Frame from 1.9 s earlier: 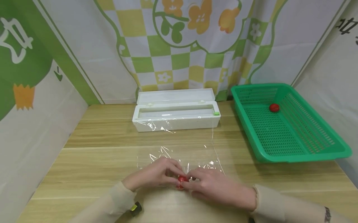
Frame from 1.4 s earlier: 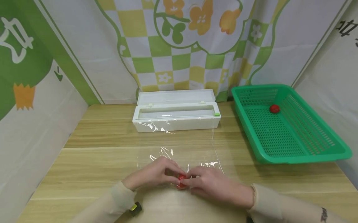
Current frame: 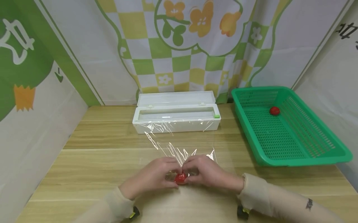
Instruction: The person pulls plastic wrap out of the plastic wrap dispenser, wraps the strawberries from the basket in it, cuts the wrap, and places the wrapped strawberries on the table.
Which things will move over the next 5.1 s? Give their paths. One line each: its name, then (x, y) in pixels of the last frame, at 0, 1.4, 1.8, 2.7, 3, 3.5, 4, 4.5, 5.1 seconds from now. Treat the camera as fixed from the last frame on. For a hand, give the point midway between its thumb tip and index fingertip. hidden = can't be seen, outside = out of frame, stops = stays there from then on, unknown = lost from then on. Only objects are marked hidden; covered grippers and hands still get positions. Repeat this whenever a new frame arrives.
red strawberry: (180, 178) (179, 173) (179, 170) (179, 167) (177, 167) (177, 165) (176, 162) (176, 160) (176, 158)
clear plastic wrap sheet: (178, 153) (178, 151) (178, 149) (178, 147) (178, 147) (178, 146) (178, 144) stops
left hand: (176, 180) (176, 172) (175, 168) (173, 165) (173, 167) (173, 165) (173, 160) stops
right hand: (177, 176) (179, 168) (177, 169) (175, 167) (174, 167) (176, 161) (175, 161) (174, 159) (175, 156)

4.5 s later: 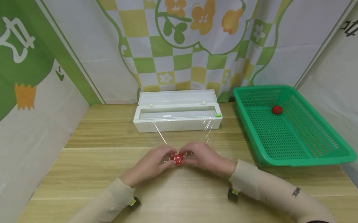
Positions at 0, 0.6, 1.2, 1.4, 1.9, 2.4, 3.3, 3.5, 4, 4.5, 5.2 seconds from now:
red strawberry: (177, 159) (177, 157) (177, 155) (177, 154) (177, 152) (177, 151) (177, 148) stops
left hand: (173, 158) (173, 158) (173, 154) (172, 153) (172, 152) (173, 151) (174, 147) stops
right hand: (174, 158) (175, 155) (174, 154) (173, 155) (173, 153) (174, 151) (174, 148) (174, 148) (175, 147) (178, 145) (196, 142)

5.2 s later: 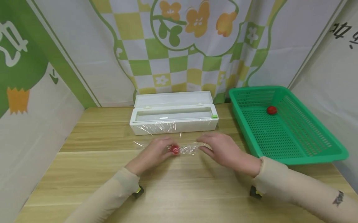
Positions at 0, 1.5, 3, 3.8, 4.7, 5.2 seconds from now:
left hand: (173, 150) (172, 150) (200, 118) (210, 116) (208, 117) (205, 117)
right hand: (192, 143) (206, 124) stops

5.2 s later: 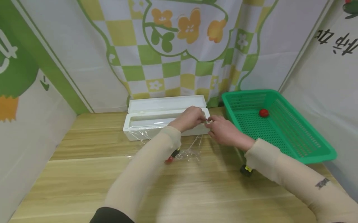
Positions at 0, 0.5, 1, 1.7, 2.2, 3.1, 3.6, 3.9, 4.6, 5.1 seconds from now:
clear plastic wrap sheet: (187, 147) (187, 147) (187, 147) (187, 147) (187, 147) (187, 147) (187, 147) (187, 147) (169, 149) (170, 148)
green sliding cutter: (206, 121) (192, 121) hidden hidden hidden (127, 126) stops
left hand: (199, 120) (188, 122) (162, 124) (136, 126) (125, 126) (126, 124) (150, 137) (159, 150) (165, 157) (166, 156)

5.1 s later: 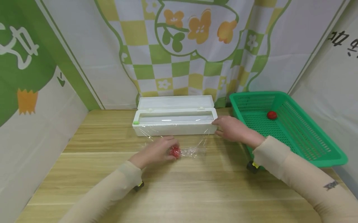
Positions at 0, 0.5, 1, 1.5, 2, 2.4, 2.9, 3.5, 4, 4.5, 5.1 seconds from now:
red strawberry: (176, 152) (177, 155) (181, 158) (184, 162) (187, 165) (187, 167) (188, 167) (189, 165) (188, 164) (188, 163) (188, 161)
clear plastic wrap sheet: (180, 144) (181, 146) (184, 148) (188, 151) (188, 151) (189, 153) (189, 156) (189, 157) (188, 157) (189, 158) (190, 160)
left hand: (173, 154) (175, 157) (178, 160) (182, 161) (184, 161) (184, 164) (181, 168) (182, 166) (183, 164) (183, 163) (184, 160)
right hand: (208, 127) (208, 126) (206, 130) (189, 159) (183, 165) (183, 166) (183, 165) (184, 162) (185, 163) (184, 160) (184, 160)

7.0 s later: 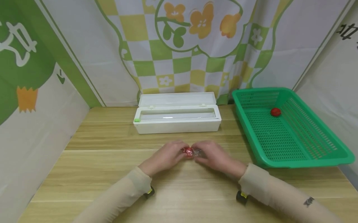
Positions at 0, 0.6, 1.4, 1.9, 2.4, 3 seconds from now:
red strawberry: (189, 152) (190, 149) (188, 143) (185, 142) (184, 139) (181, 138)
clear plastic wrap sheet: (192, 152) (193, 148) (195, 143) (194, 142) (193, 140) (191, 140)
left hand: (185, 152) (186, 149) (188, 141) (188, 142) (186, 138) (187, 137)
right hand: (187, 154) (188, 150) (186, 143) (187, 141) stops

